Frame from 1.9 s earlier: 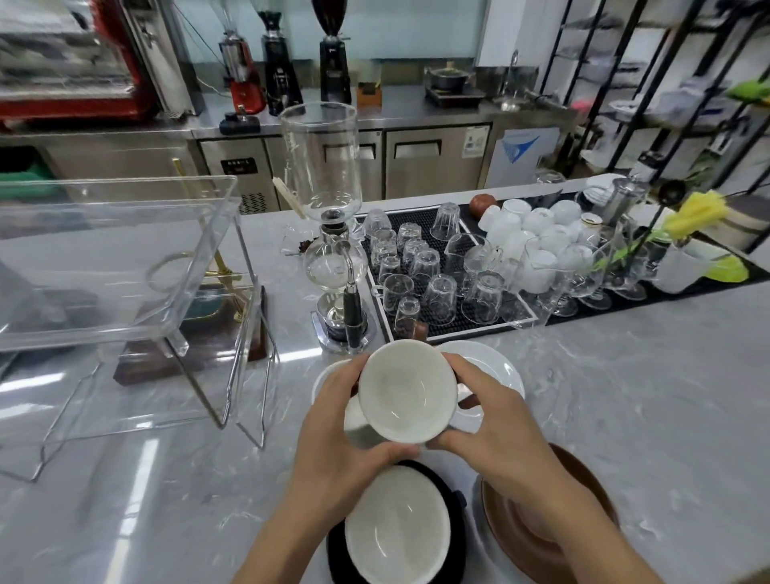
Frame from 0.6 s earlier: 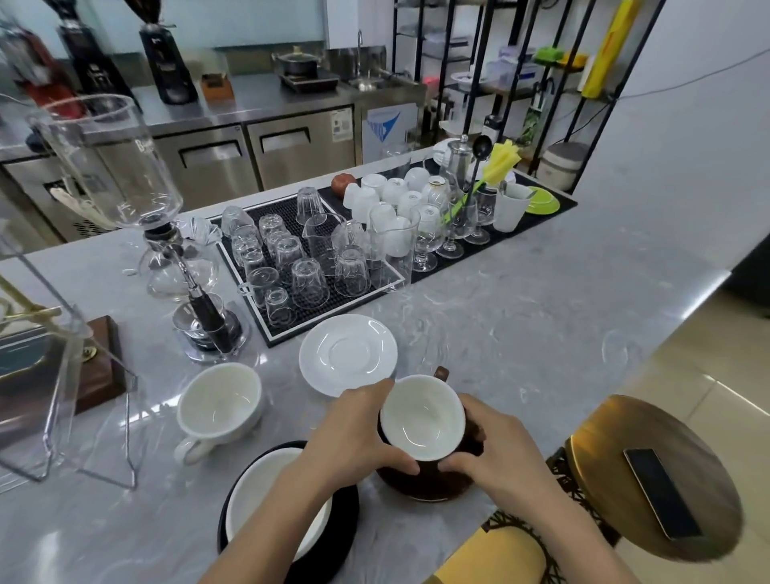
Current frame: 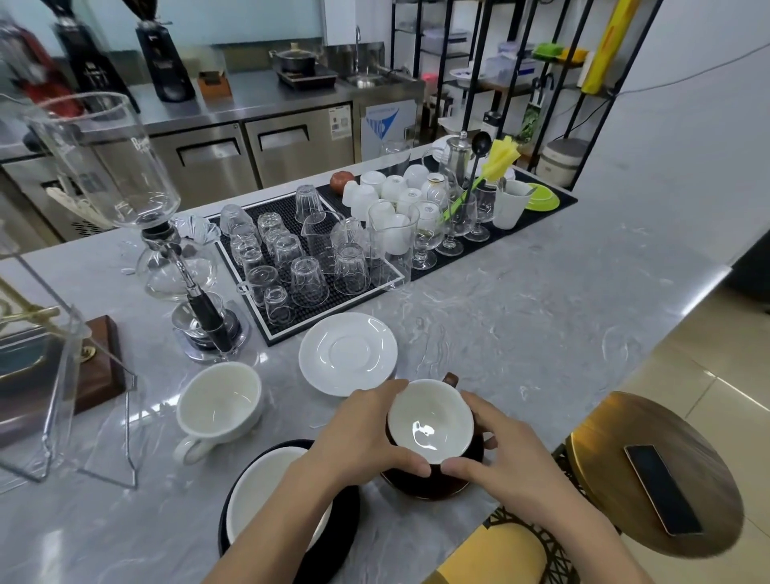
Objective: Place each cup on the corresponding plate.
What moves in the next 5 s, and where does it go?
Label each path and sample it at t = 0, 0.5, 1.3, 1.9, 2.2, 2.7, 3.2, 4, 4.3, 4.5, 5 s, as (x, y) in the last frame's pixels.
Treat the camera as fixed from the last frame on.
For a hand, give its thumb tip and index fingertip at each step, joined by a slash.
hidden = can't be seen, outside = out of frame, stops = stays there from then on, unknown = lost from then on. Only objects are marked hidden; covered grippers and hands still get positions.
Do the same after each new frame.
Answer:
white cup: (220, 405) (220, 405) (220, 405) (220, 405) (220, 405) (220, 401) (213, 404) (246, 374) (282, 347) (308, 326) (344, 314)
left hand: (428, 474)/(421, 394) (435, 470)/(426, 394) (321, 447)/(280, 369) (246, 441)/(171, 382) (224, 428)/(167, 400) (205, 449)/(193, 435) (203, 446)/(193, 433) (218, 452)/(197, 417) (244, 420)/(237, 389) (281, 373)/(272, 362) (314, 354)/(315, 336)
right hand: (439, 466)/(440, 392) (432, 469)/(440, 394) (335, 437)/(346, 349) (251, 431)/(261, 342) (237, 422)/(242, 338) (216, 449)/(208, 354) (214, 448)/(197, 356) (239, 421)/(233, 332) (275, 394)/(270, 303) (303, 369)/(294, 284) (352, 270)/(337, 273)

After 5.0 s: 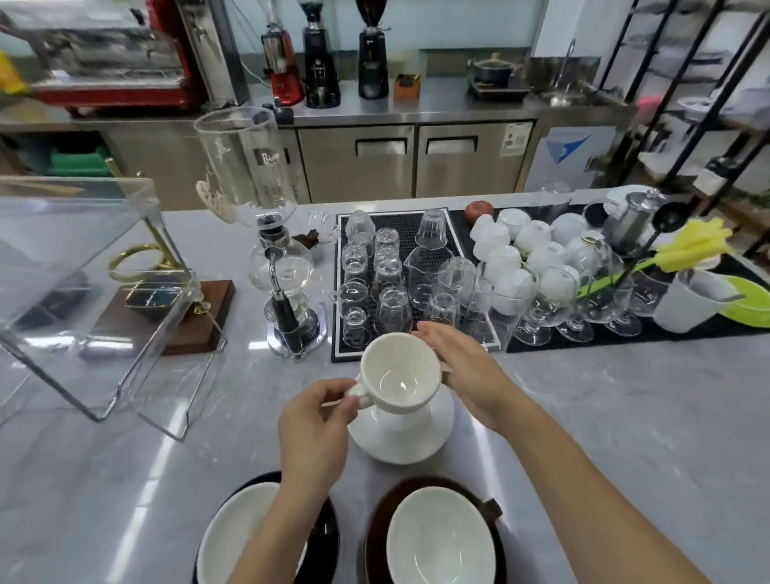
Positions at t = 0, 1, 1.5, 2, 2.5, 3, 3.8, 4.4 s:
white cup: (399, 373) (400, 388) (399, 390) (399, 390) (398, 389) (398, 375) stops
left hand: (354, 401)/(359, 385) (358, 411)/(367, 401) (362, 411)/(378, 408) (365, 410)/(379, 409) (359, 410)/(364, 401) (374, 477)/(375, 463) (402, 576)/(372, 555) (405, 581)/(379, 571)
right hand: (425, 330)/(410, 325) (436, 337)/(409, 354) (428, 368)/(411, 352) (431, 369)/(413, 351) (429, 366)/(418, 355) (459, 413)/(450, 397) (471, 536)/(460, 479) (475, 526)/(473, 521)

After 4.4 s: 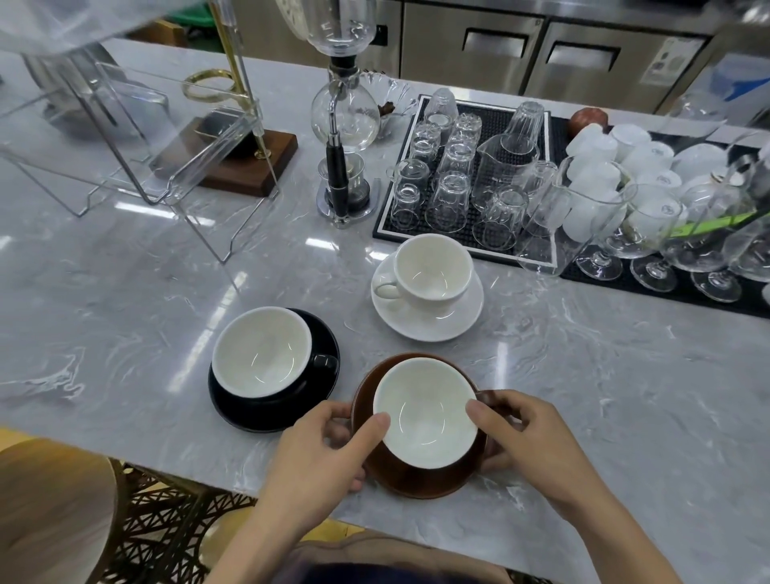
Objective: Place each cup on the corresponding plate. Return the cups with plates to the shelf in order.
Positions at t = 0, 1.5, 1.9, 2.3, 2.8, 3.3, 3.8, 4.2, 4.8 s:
brown cup with white interior: (426, 413) (245, 248) outside outside outside outside outside outside outside
brown saucer: (419, 427) (254, 269) (32, 55) outside outside outside outside outside outside
left hand: (384, 419)/(364, 412) (158, 265)/(159, 257) outside outside outside outside outside outside outside/(26, 158)
right hand: (466, 406)/(466, 405) (292, 234)/(309, 221) outside outside outside outside outside outside (131, 120)/(152, 103)

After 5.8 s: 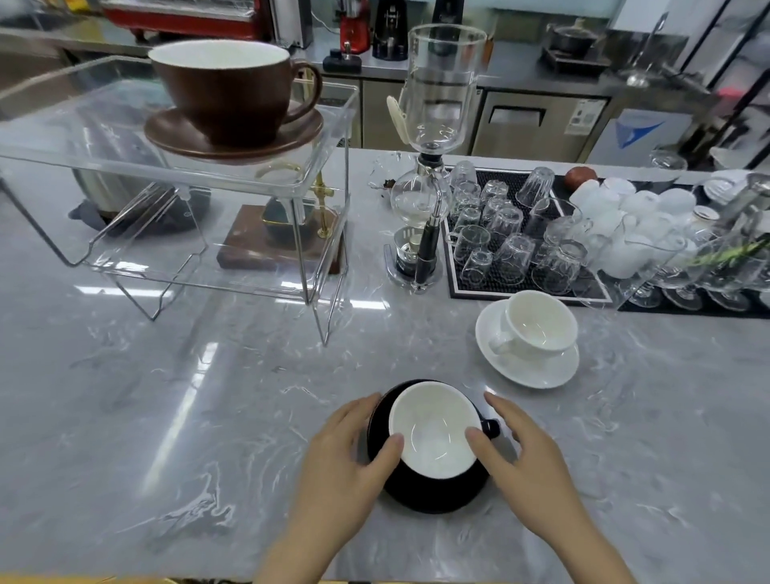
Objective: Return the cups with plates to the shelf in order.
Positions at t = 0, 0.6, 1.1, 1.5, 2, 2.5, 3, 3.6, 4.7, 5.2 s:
black cup with white interior: (434, 430) (434, 431) (434, 430) (420, 418) (403, 373) (375, 286) outside outside outside (98, 12)
black saucer: (428, 449) (428, 449) (427, 449) (417, 433) (408, 388) (383, 282) hidden outside outside (104, 51)
left hand: (404, 441)/(386, 394) (401, 445)/(382, 412) (400, 448)/(386, 417) (383, 444)/(369, 402) (356, 418)/(327, 359) (311, 358)/(252, 261) outside outside outside (59, 16)/(50, 53)
right hand: (465, 433)/(476, 391) (464, 436)/(472, 428) (461, 439)/(468, 440) (453, 419)/(456, 409) (442, 364)/(436, 341) (421, 285)/(407, 237) (246, 20)/outside outside outside (151, 21)/(191, 44)

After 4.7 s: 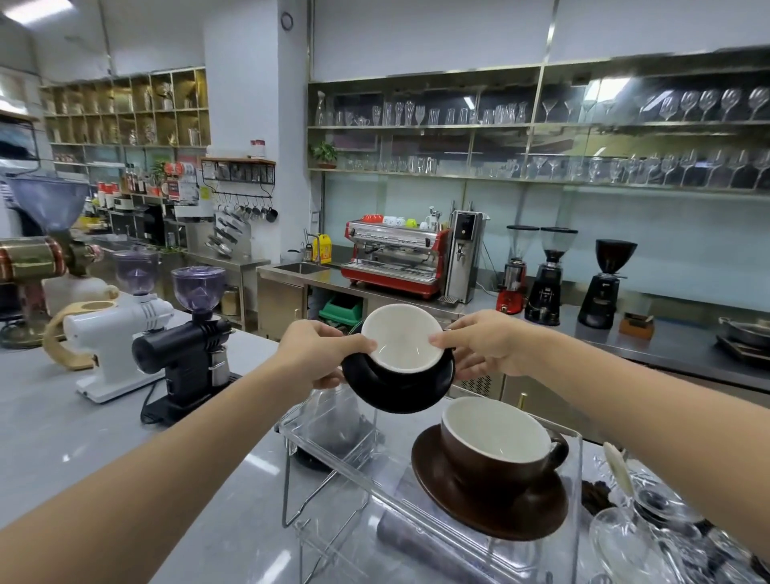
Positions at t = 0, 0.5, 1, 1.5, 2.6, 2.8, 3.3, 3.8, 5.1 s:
black cup with white interior: (402, 341) (402, 364) (399, 374) (397, 377) stops
black saucer: (398, 367) (399, 391) (395, 399) (393, 401) (390, 407) stops
left hand: (376, 345)/(350, 340) (377, 359)/(357, 373) (373, 362)/(348, 376) (372, 358)/(343, 380) (718, 485)/(666, 393) outside outside outside outside
right hand: (426, 344)/(436, 342) (425, 361)/(438, 367) (423, 362)/(442, 371) (424, 354)/(445, 373) (734, 491)/(711, 387) outside outside outside outside

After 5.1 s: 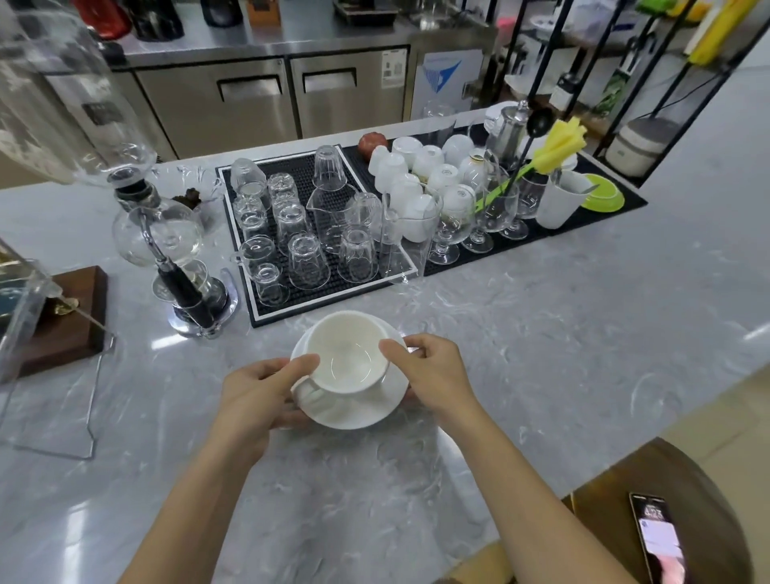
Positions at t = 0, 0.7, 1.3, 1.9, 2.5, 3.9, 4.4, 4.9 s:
white cup: (346, 354) (339, 393) (283, 457) outside outside outside outside outside
white saucer: (349, 379) (345, 417) (296, 474) outside outside outside outside outside
left hand: (314, 360)/(307, 366) (303, 393)/(297, 397) (242, 452)/(239, 454) outside/(18, 578) outside outside outside outside
right hand: (378, 344)/(385, 349) (380, 382)/(391, 377) (334, 443)/(352, 422) (134, 536)/(179, 482) outside outside outside outside

